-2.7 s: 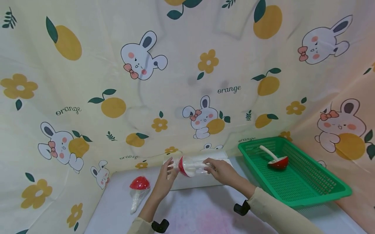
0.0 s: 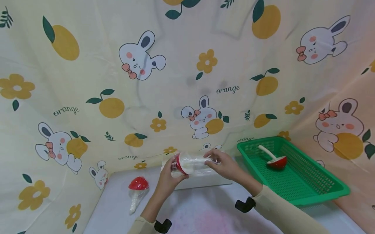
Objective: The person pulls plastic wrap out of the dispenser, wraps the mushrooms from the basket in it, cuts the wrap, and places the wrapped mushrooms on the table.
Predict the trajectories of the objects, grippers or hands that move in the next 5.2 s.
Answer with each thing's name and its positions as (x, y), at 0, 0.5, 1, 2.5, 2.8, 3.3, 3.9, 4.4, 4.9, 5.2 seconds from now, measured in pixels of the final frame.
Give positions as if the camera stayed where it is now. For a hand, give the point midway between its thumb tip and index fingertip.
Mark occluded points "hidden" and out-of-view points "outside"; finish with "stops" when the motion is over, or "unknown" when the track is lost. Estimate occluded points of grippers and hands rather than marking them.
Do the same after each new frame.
red-capped toy mushroom: (185, 164) (189, 180) (194, 191) stops
left hand: (187, 164) (186, 178) (190, 192) (199, 180) (203, 174) (208, 169) (218, 167) (225, 167) (228, 168) (229, 168)
right hand: (208, 160) (211, 180) (213, 195) (233, 176) (231, 170) (228, 168) stops

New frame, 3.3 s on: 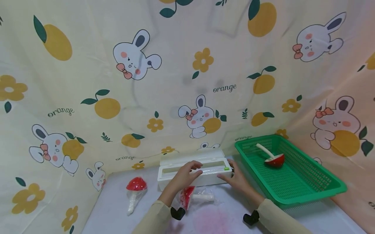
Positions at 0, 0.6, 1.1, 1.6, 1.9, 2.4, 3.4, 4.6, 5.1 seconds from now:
green cutter slider: (226, 168) (226, 168) (226, 168) (226, 168) (226, 169) (227, 169) (224, 169) (196, 173) (180, 175)
left hand: (206, 169) (216, 166) (223, 166) (226, 167) (227, 168) (229, 168) (225, 170) (199, 173) (181, 176)

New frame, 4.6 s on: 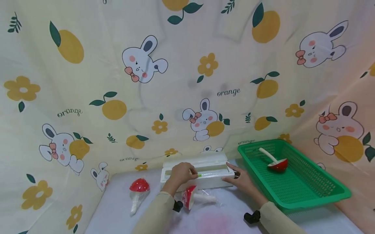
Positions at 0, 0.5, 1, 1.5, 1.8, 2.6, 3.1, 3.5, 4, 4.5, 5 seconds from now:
red-capped toy mushroom: (193, 197) (193, 197) (193, 197) (193, 197) (193, 197) (193, 197) (193, 197) (193, 197) (191, 188) (193, 187) (196, 188)
green cutter slider: (199, 175) (183, 177) (167, 179) (167, 179) (166, 179) hidden hidden (164, 179) stops
left hand: (201, 176) (184, 178) (169, 180) (171, 179) (169, 179) (178, 180) (180, 187) (181, 189) (184, 187) (186, 189) (188, 190)
right hand: (229, 170) (228, 170) (229, 170) (229, 170) (229, 170) (227, 170) (224, 179) (222, 192) (218, 196) (210, 195) (209, 196)

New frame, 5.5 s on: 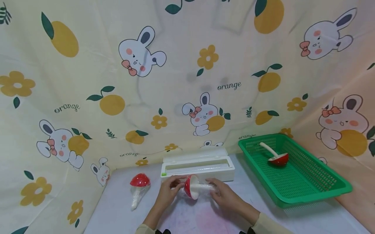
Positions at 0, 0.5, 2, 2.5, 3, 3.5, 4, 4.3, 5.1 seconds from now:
red-capped toy mushroom: (193, 187) (194, 189) (192, 191) (192, 192) (191, 193) (191, 188) (191, 186) (189, 184) (165, 180)
left hand: (188, 180) (189, 181) (188, 184) (186, 185) (186, 184) (187, 185) (186, 183) (186, 184) (162, 178)
right hand: (211, 186) (210, 190) (208, 192) (206, 193) (206, 193) (207, 193) (206, 191) (203, 190) (208, 187)

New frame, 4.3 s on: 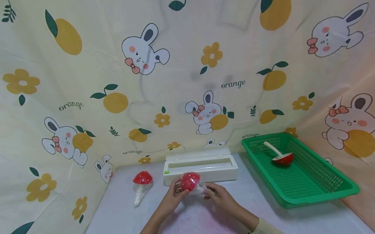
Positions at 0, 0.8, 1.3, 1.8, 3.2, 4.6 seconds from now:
red-capped toy mushroom: (192, 183) (168, 179) (143, 176) (130, 177) (123, 185) (123, 186)
left hand: (189, 182) (164, 176) (141, 172) (125, 171) (123, 176) (176, 171)
right hand: (206, 189) (211, 186) (223, 173) (230, 162) stops

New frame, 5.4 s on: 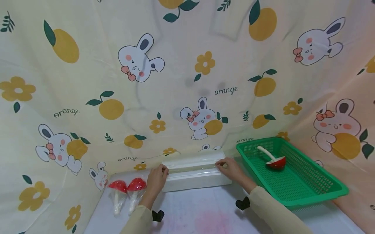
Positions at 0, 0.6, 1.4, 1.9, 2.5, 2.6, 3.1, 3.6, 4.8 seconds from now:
clear plastic wrap sheet: (192, 169) (193, 169) (193, 167) (193, 163) (192, 161) (192, 160) (192, 158) (192, 154) (191, 147)
left hand: (171, 170) (173, 171) (171, 167) (171, 162) (170, 157) (170, 156) (169, 151) (168, 146) (165, 134)
right hand: (220, 166) (219, 166) (220, 161) (221, 156) (222, 151) (222, 151) (222, 146) (222, 141) (221, 128)

